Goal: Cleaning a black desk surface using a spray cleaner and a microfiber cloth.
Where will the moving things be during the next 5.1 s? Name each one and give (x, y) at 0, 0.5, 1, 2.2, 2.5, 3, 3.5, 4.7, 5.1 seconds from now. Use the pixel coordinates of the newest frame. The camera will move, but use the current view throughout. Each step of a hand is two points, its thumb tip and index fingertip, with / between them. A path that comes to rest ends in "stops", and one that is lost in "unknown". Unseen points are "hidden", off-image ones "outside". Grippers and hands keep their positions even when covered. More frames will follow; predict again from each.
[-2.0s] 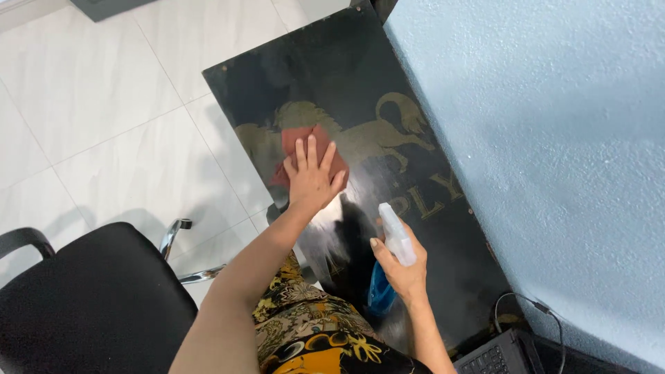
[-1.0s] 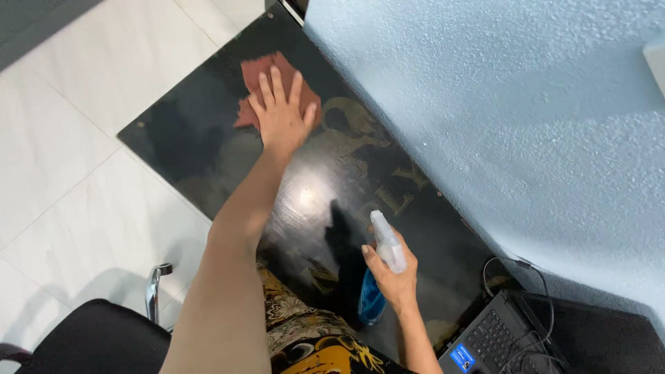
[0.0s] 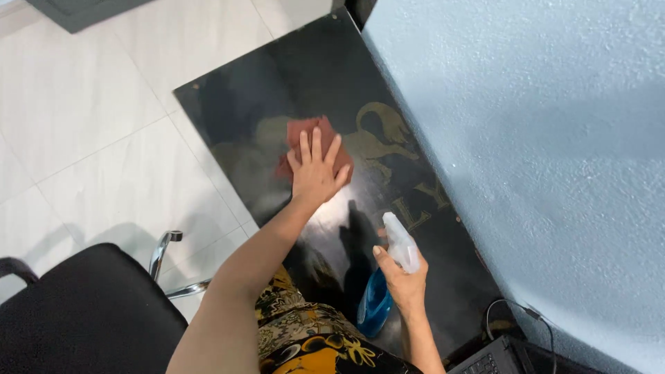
reddish-brown cloth: (315, 152) (327, 75) (321, 145) (262, 113) (252, 84) (274, 154) (292, 191) (227, 113) (288, 200)
blue spray bottle with white trigger: (391, 270) (398, 272) (394, 269) (381, 262) (380, 257) (382, 260) (362, 260) (358, 242) (366, 258)
left hand: (346, 169)/(336, 137) (359, 85)/(343, 52) (352, 164)/(342, 132) (299, 118)/(276, 89) (287, 91)/(265, 59) (309, 166)/(290, 137) (321, 199)/(302, 174) (248, 106)/(216, 86) (316, 208)/(298, 181)
right hand: (376, 250)/(388, 227) (385, 252)/(402, 228) (382, 249)/(395, 226) (364, 247)/(376, 226) (364, 243)/(375, 219) (366, 245)/(381, 217) (342, 249)/(352, 221) (338, 229)/(350, 203) (344, 247)/(355, 218)

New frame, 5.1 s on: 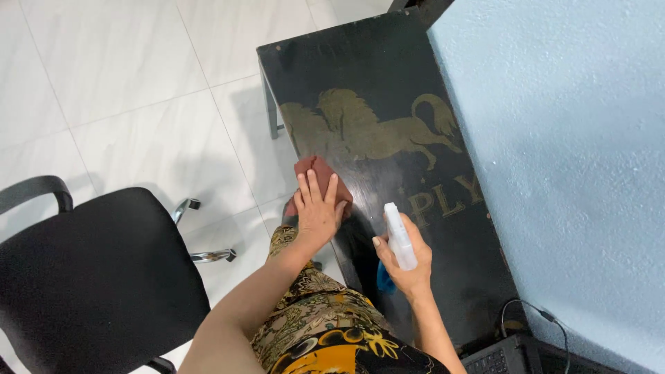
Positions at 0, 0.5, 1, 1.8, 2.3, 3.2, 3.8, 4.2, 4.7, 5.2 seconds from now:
reddish-brown cloth: (320, 188) (313, 126) (328, 47) (319, 204) (344, 123) (337, 158) (356, 227) (356, 227) (356, 227) (372, 227)
blue spray bottle with white trigger: (396, 253) (395, 254) (398, 251) (391, 263) (402, 222) (390, 212) (405, 183) (462, 214) (421, 175) (375, 141)
left hand: (343, 200)/(331, 172) (346, 135)/(333, 105) (358, 54)/(344, 21) (345, 221)/(341, 192) (370, 141)/(367, 110) (359, 181)/(361, 149) (384, 224)/(365, 156) (435, 239)/(454, 166) (415, 198)/(437, 144) (397, 140)/(392, 121)
right hand: (375, 240)/(390, 214) (376, 242)/(393, 217) (384, 232)/(398, 213) (377, 245)/(392, 221) (394, 201)/(413, 178) (378, 195)/(403, 175) (396, 189)/(443, 175) (385, 219)/(406, 214) (413, 198)/(410, 183) (335, 223)/(343, 210)

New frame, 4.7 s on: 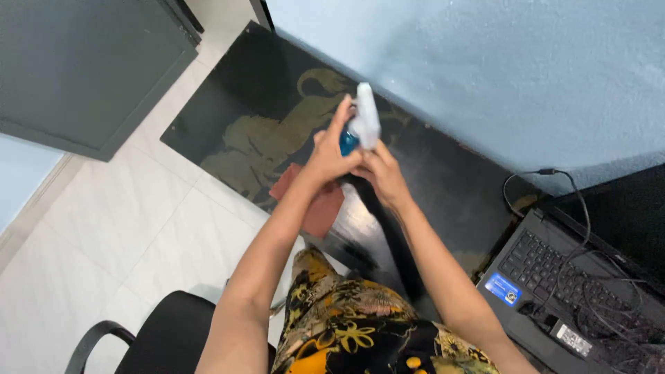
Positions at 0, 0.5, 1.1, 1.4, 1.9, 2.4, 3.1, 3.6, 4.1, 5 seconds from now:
reddish-brown cloth: (310, 201) (331, 197) (509, 202) (478, 220) (483, 150) (567, 220) (491, 158) (505, 150) (406, 87) (498, 134)
blue spray bottle with white trigger: (356, 130) (293, 127) (368, 166) (390, 173) (399, 175) (400, 184) (376, 170) (377, 168) (381, 162) (408, 173)
left hand: (360, 152)/(346, 96) (310, 116)/(297, 104) (389, 177)/(392, 142) (409, 189)/(416, 157) (417, 191)/(423, 160) (416, 202)/(426, 168) (394, 183)/(396, 146) (397, 179)/(395, 143) (396, 177)/(399, 140) (424, 187)/(428, 152)
right hand: (366, 153)/(359, 143) (319, 214)/(319, 199) (503, 202)/(514, 202) (454, 225)/(460, 215) (461, 150)/(469, 144) (559, 225)/(573, 220) (475, 155)/(471, 154) (479, 152)/(501, 149) (373, 98)/(387, 78) (453, 142)/(479, 133)

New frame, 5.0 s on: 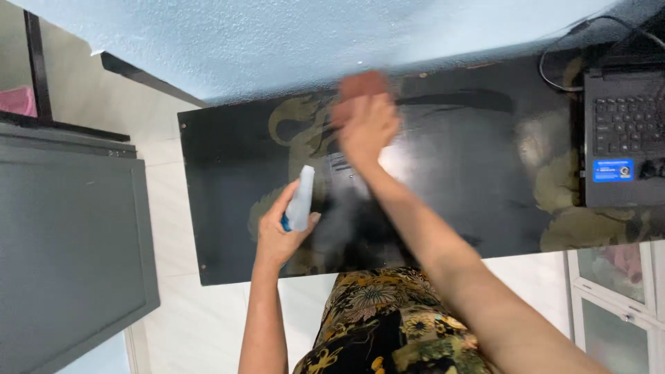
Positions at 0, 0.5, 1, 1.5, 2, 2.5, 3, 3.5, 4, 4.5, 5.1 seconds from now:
reddish-brown cloth: (363, 102) (428, 119) (468, 117) (304, 148) (449, 164) (305, 148) (361, 227) (280, 139) (318, 239) (258, 151) (228, 162)
blue spray bottle with white trigger: (291, 216) (302, 220) (307, 235) (300, 243) (296, 250) (296, 280) (293, 288) (283, 290) (286, 303) (268, 305) (246, 317)
left hand: (317, 216)/(298, 181) (327, 223)/(312, 189) (329, 224)/(307, 190) (322, 236)/(301, 201) (313, 234)/(291, 206) (312, 269)/(287, 243) (313, 278)/(289, 249) (301, 282)/(279, 252) (302, 291)/(281, 263) (284, 297)/(264, 266) (259, 309)/(244, 277)
right hand: (348, 121)/(364, 96) (422, 133)/(433, 110) (450, 131)/(474, 111) (310, 168)/(304, 141) (441, 177)/(450, 152) (301, 167)/(292, 142) (361, 246)/(351, 221) (276, 160)/(267, 134) (328, 259)/(312, 237) (254, 169)/(245, 143) (231, 177)/(218, 153)

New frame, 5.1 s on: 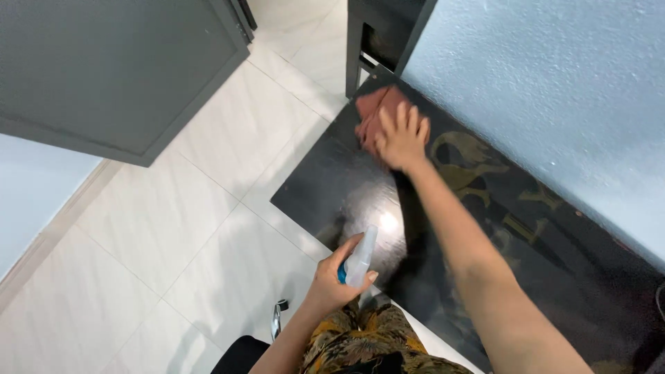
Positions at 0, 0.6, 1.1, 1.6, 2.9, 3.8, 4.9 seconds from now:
reddish-brown cloth: (387, 123) (381, 117) (358, 118) (515, 209) (487, 289) (562, 366) (546, 367)
blue spray bottle with white trigger: (348, 271) (337, 268) (342, 265) (401, 279) (453, 334) (482, 361) (483, 353)
left hand: (374, 276)/(363, 235) (363, 271)/(349, 232) (366, 262)/(347, 224) (423, 285)/(422, 242) (471, 354)/(486, 315) outside/(511, 343) outside/(515, 336)
right hand: (378, 136)/(385, 108) (371, 134)/(375, 106) (346, 138)/(353, 108) (493, 218)/(520, 203) (471, 297)/(495, 285) outside/(561, 369) (524, 370)/(548, 365)

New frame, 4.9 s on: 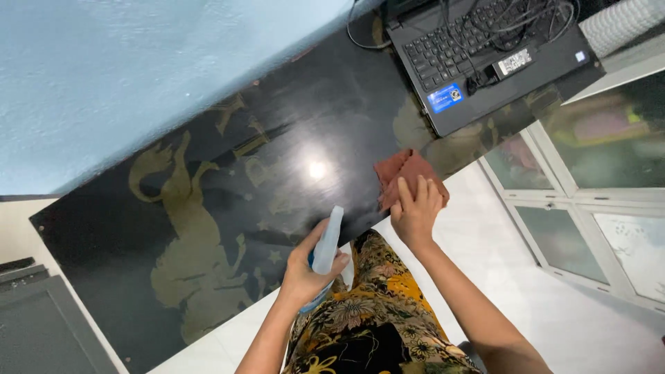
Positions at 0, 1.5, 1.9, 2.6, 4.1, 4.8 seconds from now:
reddish-brown cloth: (408, 180) (281, 142) (375, 115) (400, 135) (349, 185) (322, 200)
blue spray bottle with white trigger: (319, 262) (281, 249) (275, 249) (269, 256) (274, 270) (298, 255)
left hand: (347, 258)/(331, 219) (304, 240)/(284, 204) (297, 240)/(276, 207) (291, 248)/(270, 216) (294, 260)/(271, 230) (320, 250)/(300, 213)
right hand: (405, 199)/(406, 179) (277, 166)/(274, 140) (357, 133)/(370, 107) (382, 150)/(392, 129) (351, 208)/(340, 190) (320, 225)/(317, 216)

